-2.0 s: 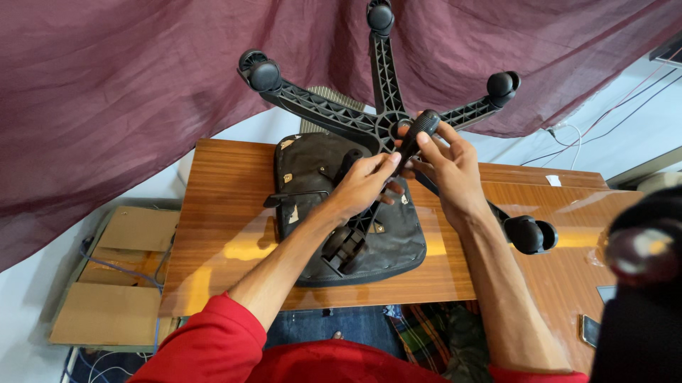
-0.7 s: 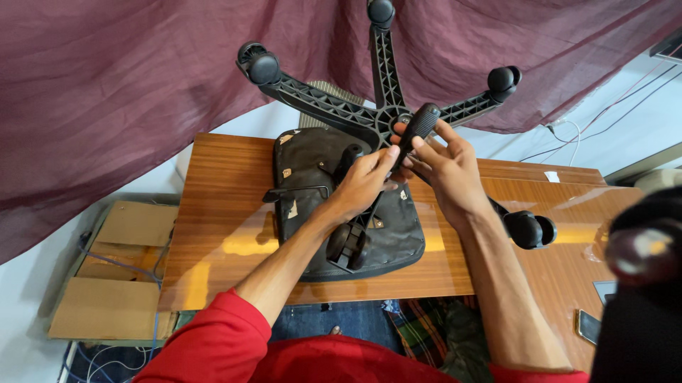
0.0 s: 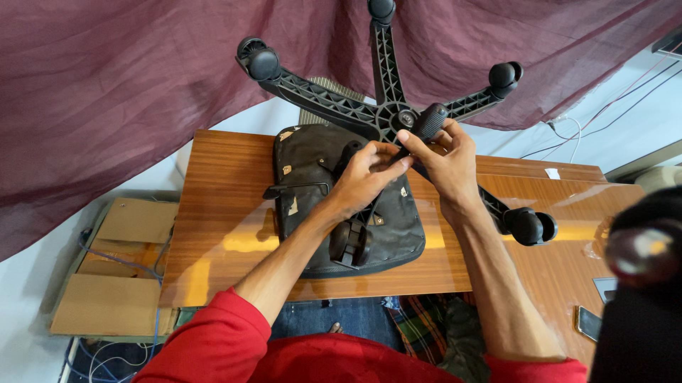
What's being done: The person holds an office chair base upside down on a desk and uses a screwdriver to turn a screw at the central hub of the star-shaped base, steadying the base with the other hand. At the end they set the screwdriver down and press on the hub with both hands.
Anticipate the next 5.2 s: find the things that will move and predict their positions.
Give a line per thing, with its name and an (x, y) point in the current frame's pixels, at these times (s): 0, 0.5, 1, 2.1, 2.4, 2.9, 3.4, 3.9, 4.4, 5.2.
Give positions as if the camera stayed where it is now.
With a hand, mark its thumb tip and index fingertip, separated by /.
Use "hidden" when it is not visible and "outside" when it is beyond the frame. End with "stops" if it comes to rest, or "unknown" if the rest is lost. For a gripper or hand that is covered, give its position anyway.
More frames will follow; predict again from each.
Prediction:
black-handled screwdriver: (415, 140) (416, 143) (409, 139) (416, 143) (413, 138) (417, 143) (410, 142) (407, 136) stops
left hand: (407, 158)/(402, 153) (407, 157)/(410, 158) (400, 145)/(412, 155) (407, 162)/(403, 153) (400, 147)/(411, 152) (409, 163)/(403, 152) (408, 163)/(406, 156) (399, 142)/(414, 153) stops
right hand: (405, 134)/(416, 126) (413, 130)/(414, 118) (424, 133)/(417, 120) (416, 132)/(423, 119) (417, 133)/(416, 115) (407, 130)/(417, 120) (407, 133)/(418, 114) (418, 128)/(413, 117) (415, 131)/(413, 106) (409, 127)/(409, 112)

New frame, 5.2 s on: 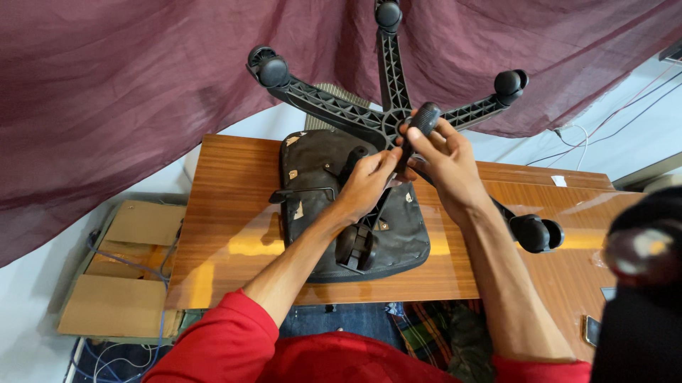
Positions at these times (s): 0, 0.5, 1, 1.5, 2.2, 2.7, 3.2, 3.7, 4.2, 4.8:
black-handled screwdriver: (411, 140) (426, 140) (416, 140) stops
left hand: (402, 144)/(419, 158) (388, 140)/(407, 149) (412, 160)/(415, 148) (413, 158)/(411, 151) (411, 151)/(419, 150) (408, 145)/(422, 153) (406, 142)/(424, 153) (408, 144)/(423, 156) (405, 147)/(420, 154) (412, 155)/(410, 153)
right hand: (414, 134)/(414, 118) (433, 119)/(437, 112) (410, 134)/(426, 121) (404, 136)/(415, 121) (429, 129)/(423, 116) (430, 129)/(424, 114) (433, 124)/(421, 113) (429, 126)/(421, 114) (424, 128)/(420, 112) (411, 130)/(421, 113)

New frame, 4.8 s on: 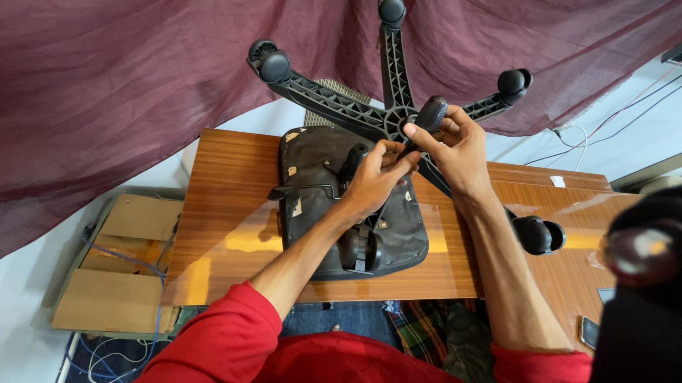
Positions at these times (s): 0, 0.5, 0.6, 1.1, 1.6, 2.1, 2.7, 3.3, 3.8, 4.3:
black-handled screwdriver: (416, 137) (416, 135) (413, 135) (416, 135) (423, 141) (421, 136) (426, 141) (428, 144) (420, 137) (420, 139)
left hand: (412, 153)/(410, 151) (408, 140)/(420, 152) (406, 140)/(423, 149) (410, 148)/(409, 145) (419, 156)/(414, 151) (418, 151)/(417, 151) (412, 159)/(417, 168) (416, 160)/(410, 154) stops
right hand: (412, 127)/(422, 111) (430, 124)/(423, 113) (426, 131)/(422, 110) (414, 126)/(420, 106) (416, 123)/(427, 114) (422, 122)/(426, 110) (429, 134)/(429, 115) (412, 139)/(425, 130) (421, 141)/(425, 117) (418, 139)/(427, 114)

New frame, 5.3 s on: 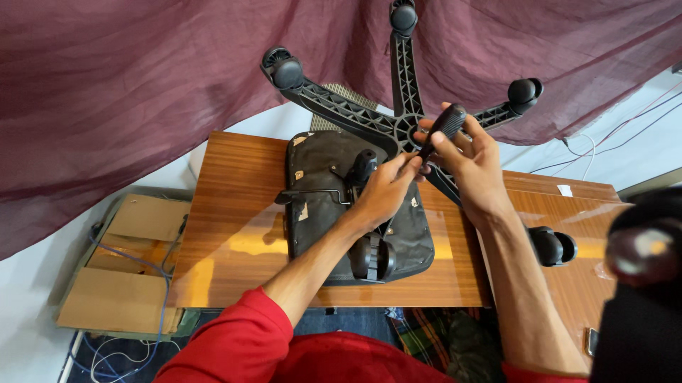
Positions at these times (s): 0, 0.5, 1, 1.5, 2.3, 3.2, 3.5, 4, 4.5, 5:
left hand: (422, 160)/(430, 157) (416, 155)/(424, 159) (422, 159)/(421, 154) (425, 164)/(418, 155) (423, 162)/(416, 151) (419, 162)/(420, 157) (420, 161)/(411, 149) (423, 158)/(416, 152) (421, 159)/(418, 155) (414, 152)/(422, 154)
right hand: (440, 139)/(445, 113) (434, 140)/(435, 120) (429, 128)/(435, 116) (423, 130)/(434, 122) (426, 131)/(433, 111) (422, 131)/(435, 118) (422, 134)/(431, 116) (418, 134)/(433, 117) (419, 132)/(428, 122) (433, 132)/(430, 112)

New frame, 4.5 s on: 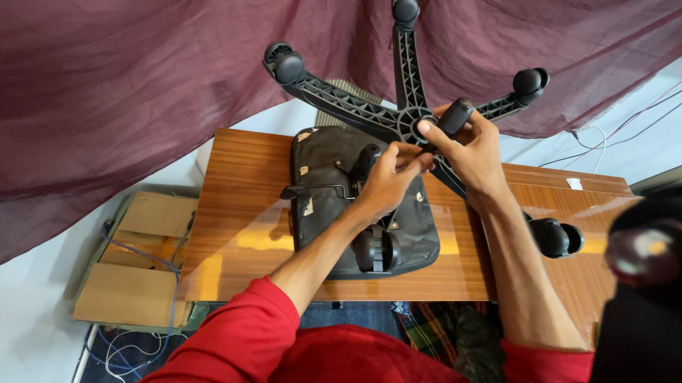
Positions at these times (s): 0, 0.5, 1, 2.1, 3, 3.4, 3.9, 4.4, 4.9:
right hand: (424, 126)/(433, 115) (438, 125)/(435, 105) (431, 133)/(437, 108) (436, 130)/(443, 122) (435, 132)/(437, 114) (429, 128)/(438, 118) (447, 124)/(445, 103) (442, 129)/(441, 104) (436, 129)/(440, 104)

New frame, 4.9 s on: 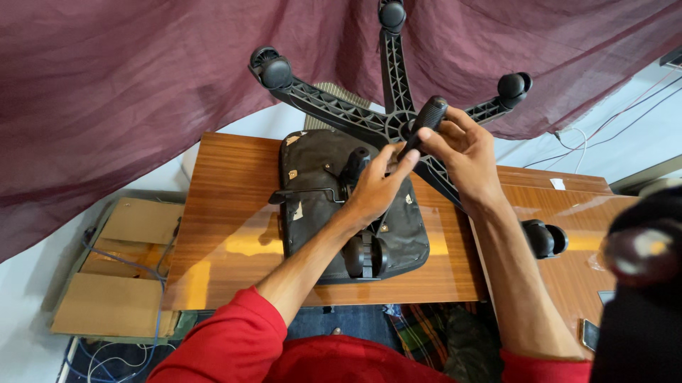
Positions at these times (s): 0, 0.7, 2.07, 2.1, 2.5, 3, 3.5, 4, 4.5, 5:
black-handled screwdriver: (416, 137) (420, 139) (420, 141) (422, 142) (422, 140) (429, 143) (417, 137) (435, 137) (421, 132) (426, 137)
left hand: (412, 156)/(411, 149) (410, 153)/(417, 156) (415, 160)/(410, 151) (416, 163)/(405, 150) (415, 159)/(407, 148) (417, 157)/(413, 154) (410, 155)/(417, 153) (404, 143)/(412, 141) (414, 147)/(417, 147) (410, 149)/(415, 149)
right hand: (424, 132)/(428, 107) (431, 131)/(428, 109) (423, 135)/(428, 115) (419, 134)/(427, 116) (420, 128)/(428, 115) (419, 126)/(425, 116) (422, 129)/(421, 117) (445, 122)/(452, 107) (423, 127)/(427, 101) (437, 131)/(438, 107)

